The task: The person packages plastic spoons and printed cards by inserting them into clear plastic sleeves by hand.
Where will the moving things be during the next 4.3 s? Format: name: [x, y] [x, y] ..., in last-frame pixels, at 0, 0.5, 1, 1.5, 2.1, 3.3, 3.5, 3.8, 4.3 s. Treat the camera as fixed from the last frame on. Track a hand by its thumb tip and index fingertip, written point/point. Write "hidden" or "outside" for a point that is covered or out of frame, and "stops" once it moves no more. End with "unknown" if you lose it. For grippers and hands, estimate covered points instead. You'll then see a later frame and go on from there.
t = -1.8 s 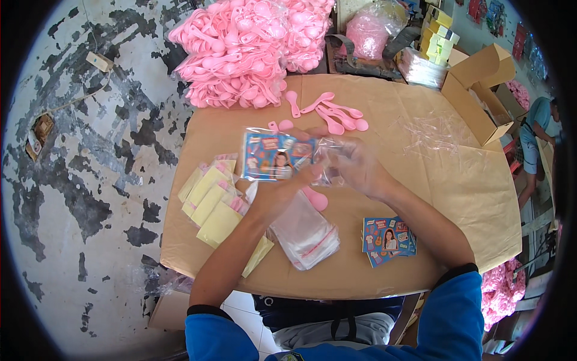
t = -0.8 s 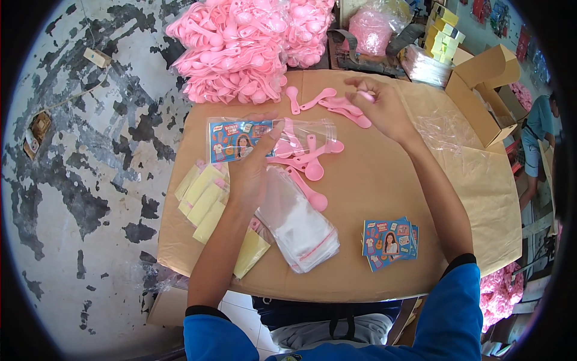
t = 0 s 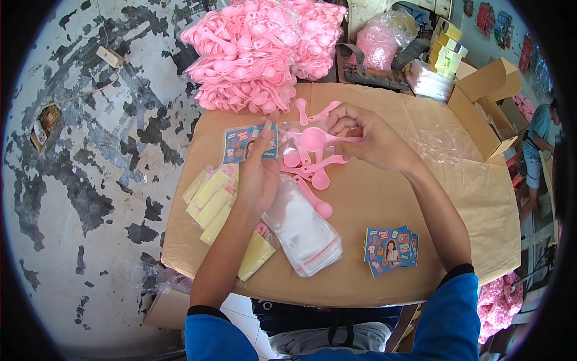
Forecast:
blue printed card with yellow back: [250, 144] [301, 130] [366, 164] [323, 175] [332, 208] [314, 216] [315, 217] [314, 205] [312, 196]
clear plastic sleeve: [270, 143] [321, 120] [371, 149] [325, 159] [337, 183] [322, 197] [323, 196] [321, 178] [316, 171]
pink plastic spoon: [328, 139] [345, 120] [366, 156] [329, 155] [350, 194] [337, 198] [339, 198] [332, 187] [329, 174]
left hand: [265, 126]/[266, 115] [265, 129]/[289, 123] [339, 188]/[328, 143] [336, 190]/[332, 160] [324, 167]/[334, 154] [313, 164]/[315, 138] [318, 164]/[321, 139] [302, 152]/[309, 129] [299, 142]/[314, 136]
right hand: [333, 135]/[326, 118] [360, 112]/[360, 87] [375, 115]/[375, 89] [337, 125]/[336, 85] [339, 138]/[330, 114] [332, 145]/[334, 138] [334, 143]/[338, 137] [379, 111]/[380, 109] [411, 102]/[403, 93]

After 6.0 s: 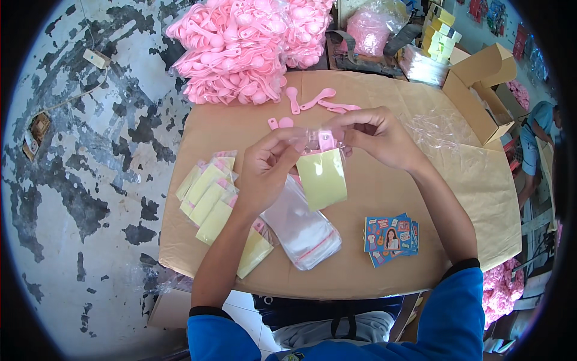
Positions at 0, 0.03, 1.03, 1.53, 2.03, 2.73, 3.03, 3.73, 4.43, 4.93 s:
blue printed card with yellow back: [322, 179] [321, 180] [239, 155] [204, 184] stops
clear plastic sleeve: [321, 170] [320, 171] [238, 146] [208, 180] stops
pink plastic spoon: [327, 149] [328, 149] [238, 124] hidden hidden hidden hidden hidden hidden hidden
clear plastic sleeve: hidden hidden [294, 216] [298, 215] [310, 159] [299, 151] [263, 134] [258, 134] [244, 142] [266, 145]
blue printed card with yellow back: [389, 236] [389, 236] [389, 236] [389, 236] [389, 236] [387, 200] [376, 153] [324, 130] [321, 133] [295, 152]
left hand: [300, 141]/[308, 130] [300, 141]/[307, 132] [223, 123]/[217, 122] [280, 227]/[288, 218] [323, 157]/[340, 165] [299, 139]/[304, 122] [295, 143]/[302, 116] [276, 125]/[303, 122] [288, 132]/[291, 122] [303, 139]/[306, 127]
right hand: [339, 131]/[326, 125] [341, 133]/[328, 127] [313, 182]/[321, 174] [316, 201]/[325, 202] [341, 169]/[337, 170] [385, 194]/[382, 190] [377, 136]/[364, 141] [327, 124]/[326, 121] [328, 138]/[324, 133] [315, 151]/[314, 158]

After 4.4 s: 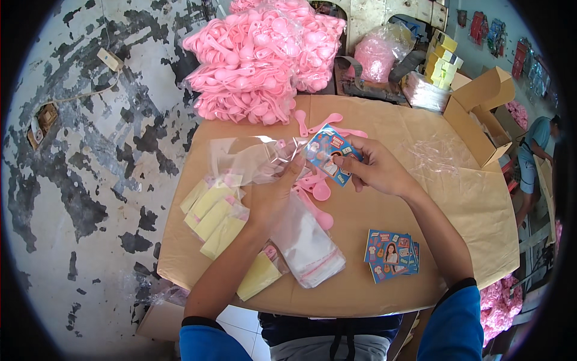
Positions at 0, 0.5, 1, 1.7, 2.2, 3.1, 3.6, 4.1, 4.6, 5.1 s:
clear plastic sleeve: [257, 160] [279, 164] [303, 174] [294, 166] [282, 158] [304, 166] [380, 162] [342, 187] [340, 205] [343, 208]
blue printed card with yellow back: [332, 155] [306, 172] [299, 174] [272, 166] [260, 160] [283, 166] [374, 171] [348, 207] [348, 220] [350, 225]
pink plastic spoon: hidden [351, 135] [351, 135] [351, 135] [369, 135] [312, 170] [372, 171] [339, 192] [338, 207] [337, 209]
left hand: [300, 152]/[301, 144] [314, 160]/[316, 149] [302, 159]/[314, 137] [301, 157]/[292, 139] [279, 147]/[273, 133] [307, 163]/[297, 135] [296, 155]/[302, 140] [341, 200]/[348, 173] [322, 179]/[335, 177] [327, 190]/[335, 186]
right hand: [337, 160]/[333, 156] [324, 172]/[322, 179] [318, 170]/[310, 175] [338, 168]/[332, 163] [357, 139]/[357, 141] [338, 162]/[327, 159] [399, 144]/[397, 143] [360, 133]/[357, 117] [333, 179]/[327, 167] [339, 173]/[335, 164]

